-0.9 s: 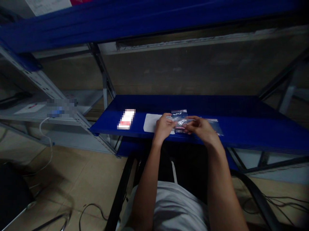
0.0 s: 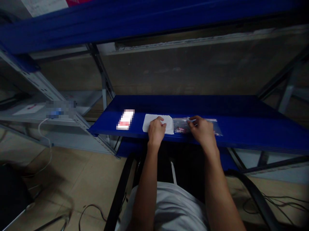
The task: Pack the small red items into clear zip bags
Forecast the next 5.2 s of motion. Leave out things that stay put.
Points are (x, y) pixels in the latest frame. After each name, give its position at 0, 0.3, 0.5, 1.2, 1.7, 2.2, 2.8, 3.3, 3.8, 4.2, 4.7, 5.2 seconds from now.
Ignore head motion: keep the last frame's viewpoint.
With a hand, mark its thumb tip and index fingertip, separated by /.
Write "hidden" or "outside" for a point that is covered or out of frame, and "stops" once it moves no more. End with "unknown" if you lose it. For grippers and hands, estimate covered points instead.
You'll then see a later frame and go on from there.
small clear zip bag: (181, 125) (180, 125) (180, 125) (180, 125) (180, 125) (180, 125) (180, 125) (180, 125) (183, 124) (183, 125) (182, 122) (173, 116)
left hand: (165, 124)/(165, 121) (149, 122)/(149, 119) (146, 123)/(148, 120) (144, 120)/(145, 118) (146, 122)/(147, 120) (144, 122)/(147, 120) (146, 123)/(147, 121) (148, 118)/(150, 117) (179, 127)/(180, 122) (182, 129)/(182, 126) (180, 124)/(181, 122) (171, 122)/(166, 113)
right hand: (188, 121)/(187, 120) (160, 127)/(157, 127) (158, 128)/(155, 130) (160, 127)/(156, 127) (158, 129)/(154, 122) (159, 129)/(154, 126) (159, 129)/(155, 127) (159, 127)/(155, 126) (193, 124)/(189, 121) (189, 125)/(189, 121) (186, 119)/(189, 116) (175, 119)/(181, 108)

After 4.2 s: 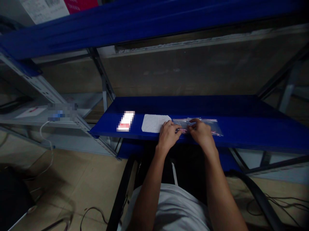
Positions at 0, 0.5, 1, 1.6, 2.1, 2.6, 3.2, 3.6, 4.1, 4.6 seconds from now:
small clear zip bag: (182, 125) (182, 123) (173, 117) (178, 121) (175, 129) (173, 122) (164, 122) (170, 123) stops
bunch of small red items: (183, 131) (181, 131) (179, 131) (177, 131) (176, 136) hidden hidden hidden hidden hidden
left hand: (182, 129)/(182, 127) (179, 124)/(181, 123) (171, 123)/(166, 114) (175, 129)/(174, 119) (173, 123)/(176, 122) (171, 120)/(170, 122) (170, 124)/(170, 126) (170, 123)/(170, 126) (164, 122)/(165, 122) (167, 122)/(173, 123)
right hand: (189, 126)/(189, 121) (186, 120)/(189, 116) (175, 120)/(180, 109) (180, 118)/(181, 114) (176, 123)/(174, 123) (173, 118)/(175, 122) (170, 121)/(167, 124) (171, 123)/(170, 127) (174, 122)/(175, 126) (174, 122)/(174, 126)

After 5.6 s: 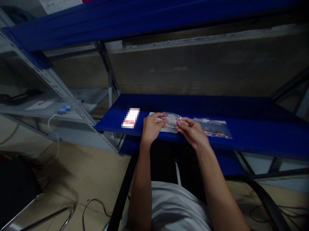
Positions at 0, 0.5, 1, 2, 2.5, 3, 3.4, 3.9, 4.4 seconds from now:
small clear zip bag: (171, 121) (160, 108) (155, 111) (157, 112) (162, 105) (163, 105) (162, 103) (157, 106) (156, 107)
left hand: (168, 120)/(168, 116) (150, 111)/(152, 108) (151, 113)/(154, 110) (149, 114)/(154, 112) (151, 107)/(152, 105) (160, 108)/(160, 104) (157, 101)/(155, 98) (154, 108)/(156, 103) (150, 111)/(156, 108)
right hand: (176, 123)/(178, 121) (165, 105)/(163, 106) (159, 107)/(155, 110) (160, 109)/(156, 107) (168, 102)/(167, 100) (170, 106)/(171, 101) (168, 108)/(169, 105) (160, 109)/(161, 105) (159, 111)/(157, 111)

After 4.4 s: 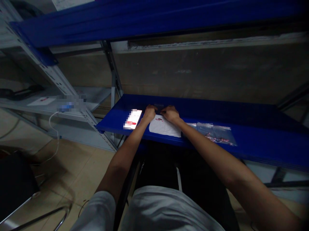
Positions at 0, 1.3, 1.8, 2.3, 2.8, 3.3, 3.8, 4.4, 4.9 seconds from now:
small clear zip bag: hidden (193, 131) (194, 125) (195, 127) (187, 125) (181, 125) (183, 128) (183, 126) (186, 126)
left hand: (152, 112)/(159, 110) (190, 134)/(193, 133) (187, 127)/(189, 124) (188, 118)/(190, 107) (183, 122)/(184, 123) (184, 125)/(181, 125) (189, 129)/(182, 128) (183, 124)/(182, 125) (183, 123)/(183, 125)
right hand: (161, 113)/(159, 112) (205, 128)/(203, 131) (191, 124)/(192, 125) (194, 124)/(192, 126) (200, 120)/(202, 117) (180, 122)/(177, 123) (183, 124)/(180, 129) (181, 122)/(178, 123) (185, 123)/(184, 128)

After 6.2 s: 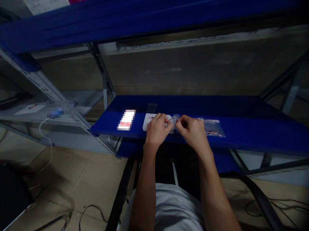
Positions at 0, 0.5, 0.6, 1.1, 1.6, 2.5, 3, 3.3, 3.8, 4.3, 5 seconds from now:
small clear zip bag: (175, 123) (175, 122) (174, 123) (176, 122) (178, 117) (171, 119) (163, 107) (160, 110) (158, 111) (159, 112) (162, 107)
left hand: (170, 122)/(168, 124) (171, 121)/(172, 119) (170, 121)/(171, 119) (170, 120)/(179, 121) (172, 118)/(176, 114) (164, 119)/(167, 115) (151, 106)/(154, 102) (154, 112)/(157, 109) (153, 113)/(156, 111) (152, 113)/(156, 113) (153, 111)/(156, 108)
right hand: (177, 121)/(178, 126) (175, 121)/(176, 127) (175, 121)/(176, 126) (180, 120)/(180, 125) (174, 118)/(176, 124) (174, 122)/(176, 121) (166, 108)/(170, 107) (164, 109)/(162, 109) (164, 110)/(161, 111) (162, 112)/(160, 110) (166, 110)/(165, 109)

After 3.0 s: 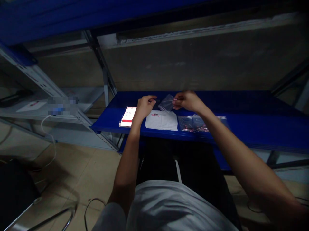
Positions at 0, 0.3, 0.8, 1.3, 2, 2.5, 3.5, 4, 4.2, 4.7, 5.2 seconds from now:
small clear zip bag: (167, 103) (163, 107) (161, 107) (162, 108) (165, 103) (168, 102) (165, 100) (165, 104) (165, 104) (162, 105) (161, 106)
left hand: (154, 102)/(157, 98) (157, 108)/(160, 105) (156, 110)/(159, 108) (154, 110)/(159, 110) (156, 108)/(159, 104) (163, 106)/(162, 104) (164, 106)/(161, 97) (161, 107)/(163, 102) (160, 106)/(163, 104) (156, 108)/(157, 105) (156, 107)/(155, 105)
right hand: (170, 104)/(174, 103) (167, 105)/(165, 106) (167, 107)/(164, 108) (165, 109)/(163, 107) (170, 106)/(168, 105) (168, 107)/(169, 105) (166, 105)/(168, 100) unknown

